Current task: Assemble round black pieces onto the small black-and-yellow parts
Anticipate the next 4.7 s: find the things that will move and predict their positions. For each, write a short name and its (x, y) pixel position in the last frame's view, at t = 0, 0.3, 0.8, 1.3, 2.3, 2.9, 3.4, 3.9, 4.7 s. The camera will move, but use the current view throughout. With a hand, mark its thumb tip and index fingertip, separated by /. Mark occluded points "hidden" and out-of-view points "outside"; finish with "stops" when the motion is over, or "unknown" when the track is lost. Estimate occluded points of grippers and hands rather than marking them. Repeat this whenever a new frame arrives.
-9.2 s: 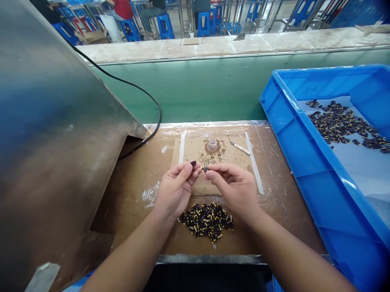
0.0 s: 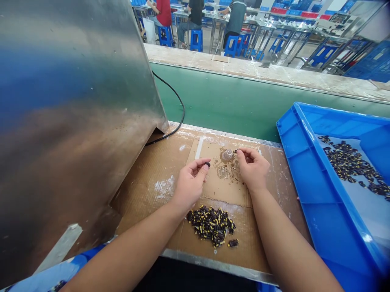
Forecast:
round black piece: (208, 165) (208, 164) (208, 165) (211, 166) (214, 168) (215, 167) (217, 166) (218, 170) (219, 172)
small black-and-yellow part: (235, 152) (236, 152) (236, 153) (236, 166) (231, 174) (232, 172) (227, 173) (223, 174) (221, 176)
left hand: (209, 165)/(210, 161) (209, 166)/(210, 161) (210, 167)/(210, 160) (212, 167)/(213, 164) (216, 167)/(214, 165) (218, 172)/(219, 168) (220, 169)/(214, 168) (220, 173)/(217, 172) (218, 176)/(218, 174)
right hand: (239, 151)/(238, 150) (240, 152)/(238, 151) (240, 152)/(239, 152) (241, 164)/(238, 161) (234, 173)/(232, 172) (237, 171)/(233, 170) (229, 178)/(228, 171) (226, 182)/(225, 175) (226, 182)/(223, 176)

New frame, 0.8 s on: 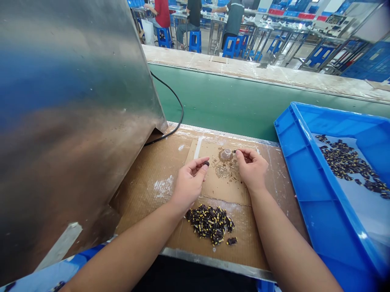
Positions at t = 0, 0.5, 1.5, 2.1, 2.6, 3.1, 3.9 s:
round black piece: (207, 164) (209, 165) (212, 167) (214, 166) (215, 165) (216, 168) (217, 171)
small black-and-yellow part: (234, 152) (234, 165) (229, 172) (230, 170) (225, 171) (222, 172) (219, 174)
left hand: (209, 165)/(209, 159) (211, 166)/(211, 163) (214, 166)/(212, 164) (217, 170)/(218, 167) (218, 167)/(213, 167) (219, 171)/(215, 171) (216, 174)/(216, 172)
right hand: (238, 152)/(237, 151) (238, 163)/(236, 159) (232, 171)/(230, 171) (234, 169)/(231, 169) (227, 176)/(226, 170) (224, 180)/(223, 173) (224, 181)/(221, 174)

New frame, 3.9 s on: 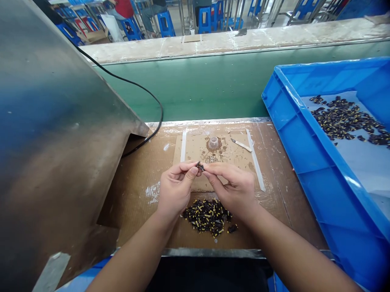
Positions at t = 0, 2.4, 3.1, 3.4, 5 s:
small black-and-yellow part: (232, 229) (232, 229) (232, 229) (232, 229) (225, 166)
right hand: (207, 174)/(200, 170) (293, 256)/(295, 263) (304, 268)/(294, 262) (308, 270)/(298, 262) (233, 165)/(237, 154)

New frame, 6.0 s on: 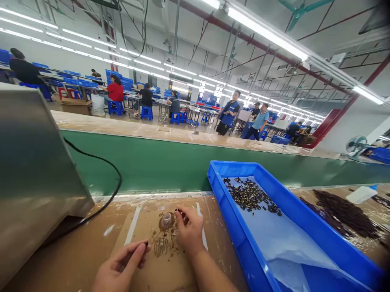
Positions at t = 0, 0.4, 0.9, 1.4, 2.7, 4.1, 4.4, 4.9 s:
round black piece: (146, 243) (143, 243) (144, 243) (144, 244) (143, 243) (137, 244) (140, 245) (142, 248)
small black-and-yellow part: (179, 210) (178, 210) (172, 211) (171, 212) (174, 210) (180, 211) (163, 239) (150, 253)
left hand: (147, 244)/(146, 244) (142, 241)/(145, 243) (143, 242)/(147, 242) (143, 244)/(147, 242) (142, 243)/(146, 243) (136, 244)/(137, 245) (139, 247)/(140, 245) (141, 250)/(141, 249)
right hand: (178, 214)/(175, 209) (176, 213)/(175, 209) (170, 213)/(167, 210) (169, 214)/(165, 212) (171, 213)/(171, 209) (179, 214)/(180, 213) (162, 240)/(162, 236) (151, 264)/(149, 255)

